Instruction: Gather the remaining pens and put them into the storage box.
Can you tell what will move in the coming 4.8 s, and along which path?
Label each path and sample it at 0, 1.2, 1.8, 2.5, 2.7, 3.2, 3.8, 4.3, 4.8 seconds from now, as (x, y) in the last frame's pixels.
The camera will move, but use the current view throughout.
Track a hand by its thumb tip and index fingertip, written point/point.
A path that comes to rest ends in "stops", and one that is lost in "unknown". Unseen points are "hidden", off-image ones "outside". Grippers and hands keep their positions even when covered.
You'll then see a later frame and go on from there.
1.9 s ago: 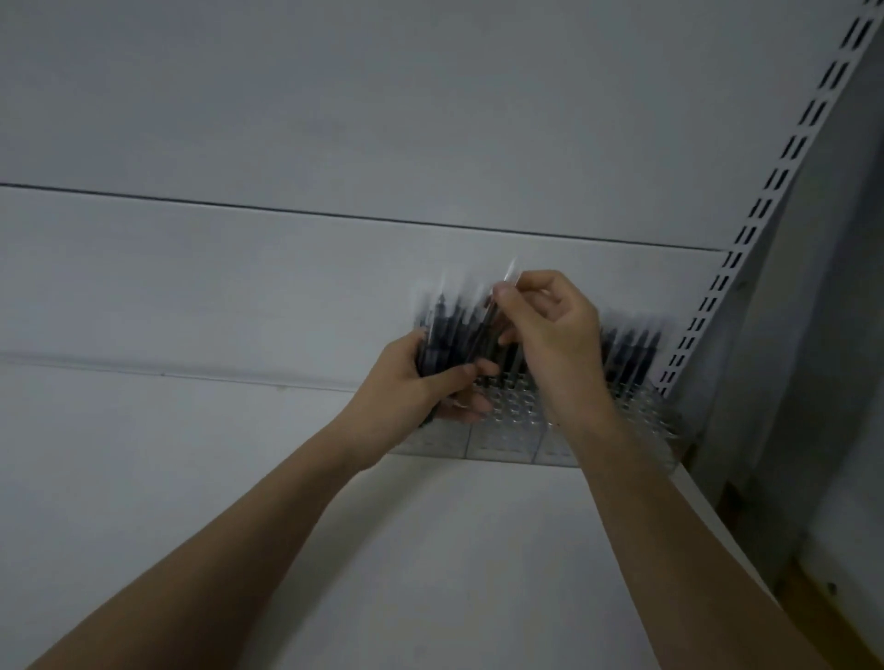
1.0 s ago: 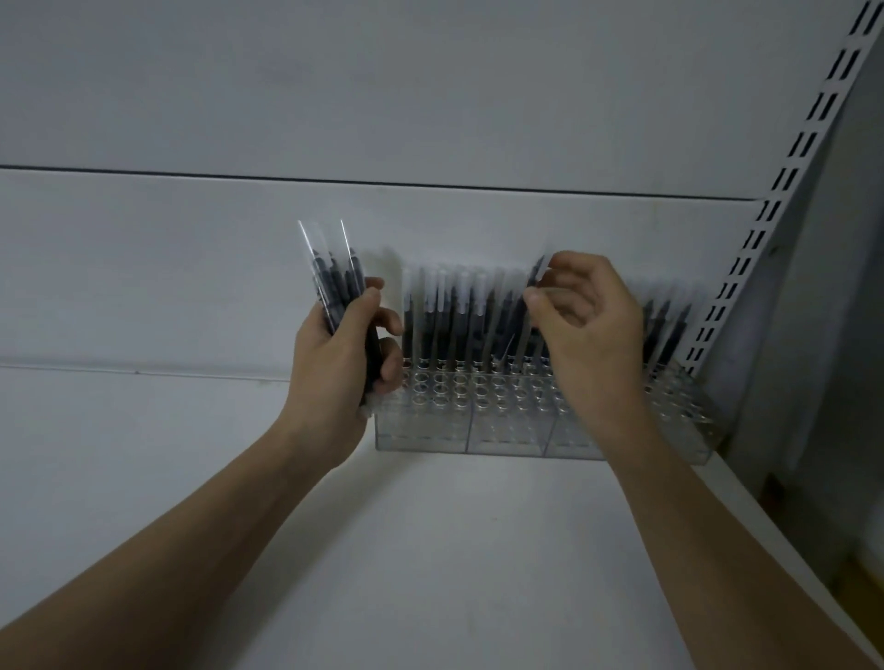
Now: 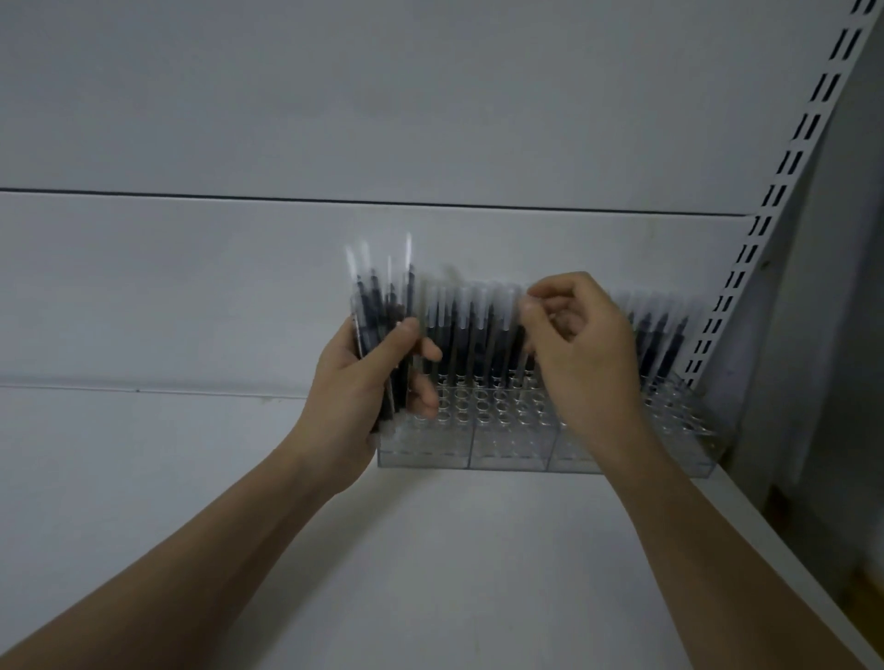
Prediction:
small bunch of black pens: (385, 338) (420, 370) (417, 363) (419, 371) (421, 370) (422, 368) (418, 367) (421, 375) (431, 365)
black pen with clear cap: (410, 318) (561, 299) (533, 323) hidden hidden hidden hidden hidden hidden
black pen with clear cap: hidden hidden hidden (447, 383) (451, 384) (473, 366) (582, 293) (559, 317) (536, 346)
left hand: (413, 320)/(415, 326) (461, 352)/(469, 352) (451, 342)/(473, 347) (454, 346)/(475, 349) (461, 356)/(479, 349) (461, 357)/(480, 346) (451, 352)/(465, 370) (444, 338)/(467, 362) (449, 329)/(478, 342)
right hand: (524, 297)/(526, 297) (581, 270)/(601, 243) (534, 304)/(552, 281) (512, 295)/(515, 301) (477, 311)/(482, 302) (485, 308)/(501, 280) (616, 250)/(646, 216) (570, 275)/(587, 242) (534, 313)/(549, 311)

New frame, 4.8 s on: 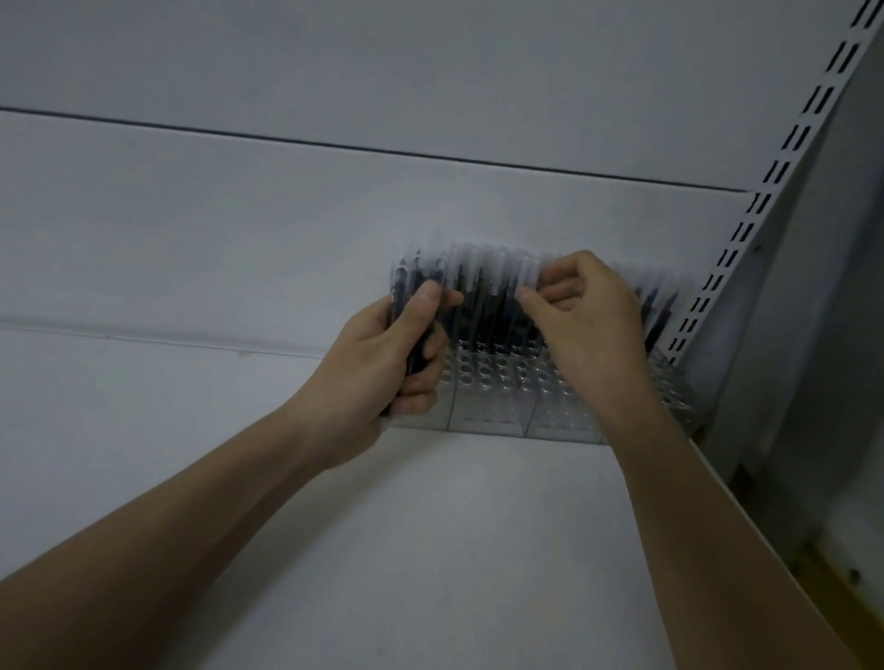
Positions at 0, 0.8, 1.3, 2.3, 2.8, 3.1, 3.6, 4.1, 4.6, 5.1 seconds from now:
small bunch of black pens: (414, 326) (511, 308) (486, 318) (473, 293) (490, 312) (507, 323) (501, 323) (480, 297) (483, 302) (479, 307)
black pen with clear cap: hidden hidden hidden hidden (508, 312) (540, 327) (538, 320) (605, 270) (597, 285) hidden
black pen with clear cap: hidden hidden hidden hidden hidden hidden hidden (492, 280) (495, 296) (493, 304)
left hand: (435, 288)/(465, 306) (545, 293)/(564, 289) (523, 310)/(540, 305) (498, 276)/(520, 275) (514, 291)/(527, 314) (544, 314)/(558, 321) (537, 316)/(552, 309) (506, 285)/(532, 269) (500, 277)/(526, 285) (498, 294)/(528, 294)
right hand: (523, 281)/(539, 279) (566, 252)/(579, 225) (572, 261)/(590, 229) (549, 302)/(558, 282) (583, 263)/(572, 265) (552, 268)/(563, 244) (553, 269)/(574, 230) (651, 232)/(685, 196) (613, 255)/(640, 206) (577, 284)/(576, 259)

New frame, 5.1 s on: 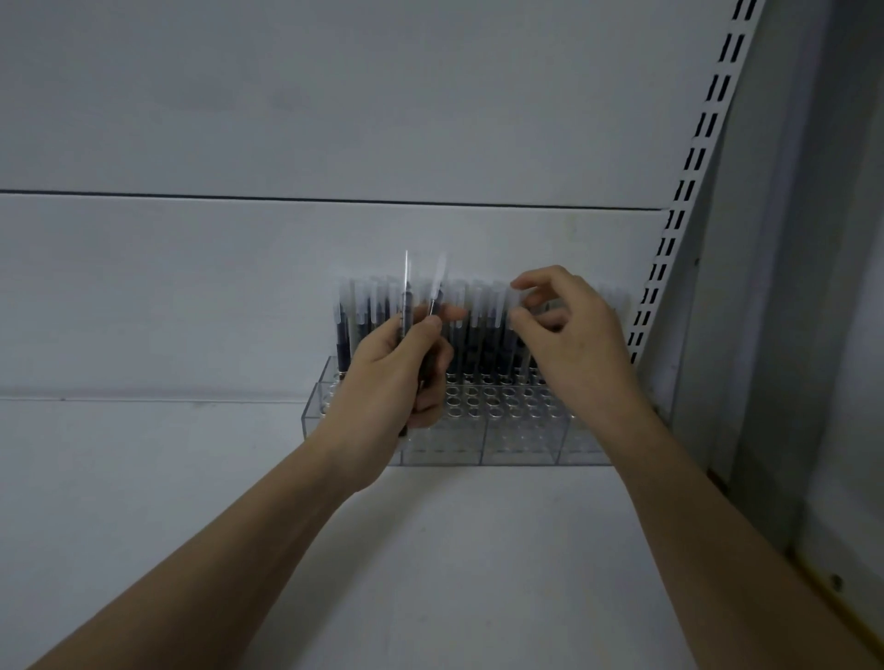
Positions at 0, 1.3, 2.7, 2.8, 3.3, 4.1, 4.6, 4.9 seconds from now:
black pen with clear cap: (430, 332) (506, 306) hidden hidden hidden hidden hidden hidden
black pen with clear cap: (406, 338) (421, 340) (459, 357) (458, 354) (541, 304) (546, 333) hidden hidden
left hand: (432, 321)/(463, 319) (455, 329)/(475, 318) (468, 334)/(481, 322) (468, 335)/(481, 323) (510, 402)/(493, 351) (492, 431)/(494, 374) (434, 368)/(423, 351) (210, 390)/(199, 359)
right hand: (514, 306)/(511, 283) (541, 254)/(563, 216) (466, 298)/(470, 261) (464, 299)/(470, 255) (558, 250)/(575, 209) (554, 276)/(549, 267) (450, 299)/(433, 291) (222, 338)/(223, 325)

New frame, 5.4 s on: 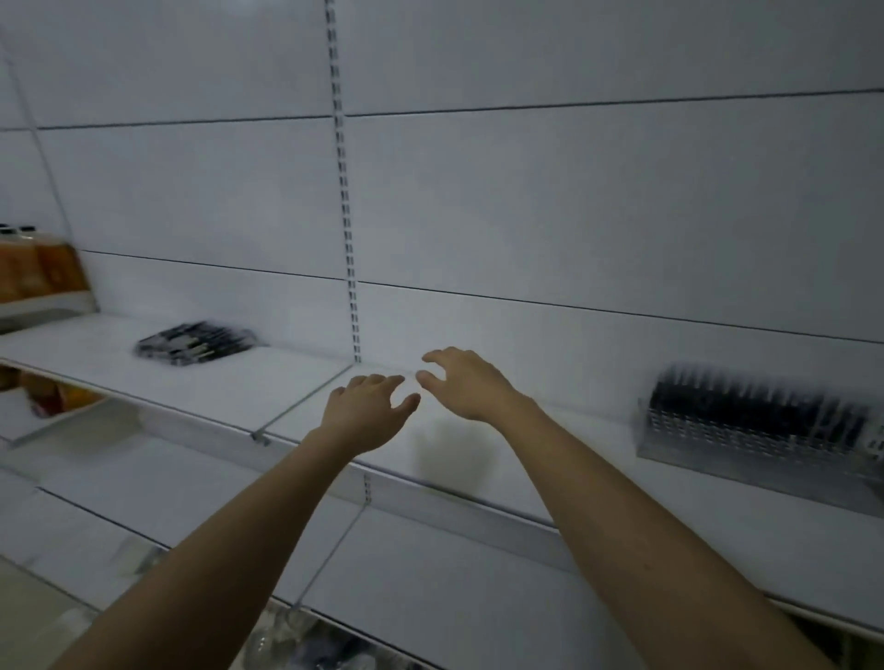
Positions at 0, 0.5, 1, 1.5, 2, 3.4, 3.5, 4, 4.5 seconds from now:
large bunch of black pens: hidden hidden hidden (226, 344) (231, 347) (329, 370) (364, 391) (581, 435) (699, 426)
left hand: (419, 393)/(401, 374) (204, 392)/(193, 377) (201, 360)/(189, 341) (225, 355)/(210, 348) (222, 355)/(226, 351) (329, 400)/(330, 376) (365, 423)/(367, 396) (594, 474)/(587, 438) (719, 459)/(707, 436)
right hand: (419, 369)/(425, 353) (218, 377)/(231, 365) (231, 355)/(245, 351) (242, 356)/(247, 353) (239, 329)/(263, 330) (354, 394)/(400, 385) (398, 434)/(447, 424) (632, 500)/(665, 486) (812, 433)/(815, 425)

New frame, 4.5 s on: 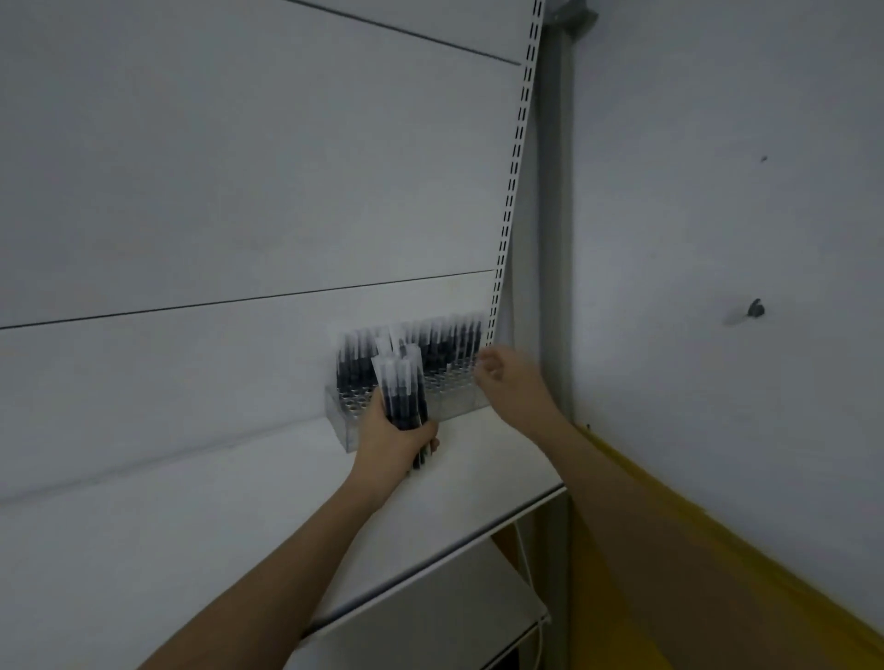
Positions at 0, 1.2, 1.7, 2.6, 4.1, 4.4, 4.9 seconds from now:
large bunch of black pens: (405, 402) (444, 401) (443, 407) (443, 408) (448, 407) (448, 412) (442, 414)
black pen with clear cap: hidden hidden (463, 388) (476, 331) hidden hidden hidden
left hand: (431, 426)/(414, 409) (471, 415)/(469, 410) (471, 414)/(461, 415) (467, 418)/(465, 415) (472, 420)/(472, 416) (474, 421)/(466, 418) (464, 421)/(462, 412)
right hand: (479, 368)/(476, 359) (472, 339)/(467, 336) (466, 359)/(461, 359) (483, 300)/(482, 293) (477, 355)/(470, 352) (463, 394)/(460, 397) (471, 386)/(472, 390)

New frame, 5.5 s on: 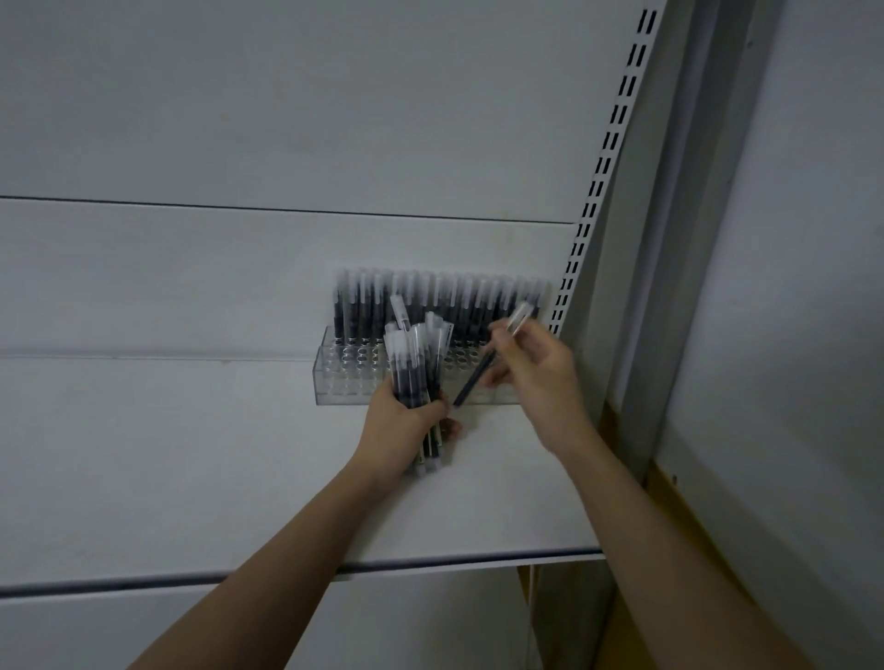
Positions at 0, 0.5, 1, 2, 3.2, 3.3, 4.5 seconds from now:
black pen with clear cap: (492, 355) (524, 294) (516, 320) hidden hidden hidden hidden
black pen with clear cap: hidden hidden hidden (462, 388) (533, 317) (539, 305) (538, 325)
left hand: (444, 405)/(434, 392) (446, 413)/(434, 401) (446, 413)/(435, 402) (458, 416)/(459, 402) stops
right hand: (498, 333)/(490, 332) (528, 261)/(529, 276) (506, 314)/(520, 326) (464, 382)/(458, 382) (543, 300)/(541, 297) (552, 283)/(550, 282) (533, 326)/(539, 319)

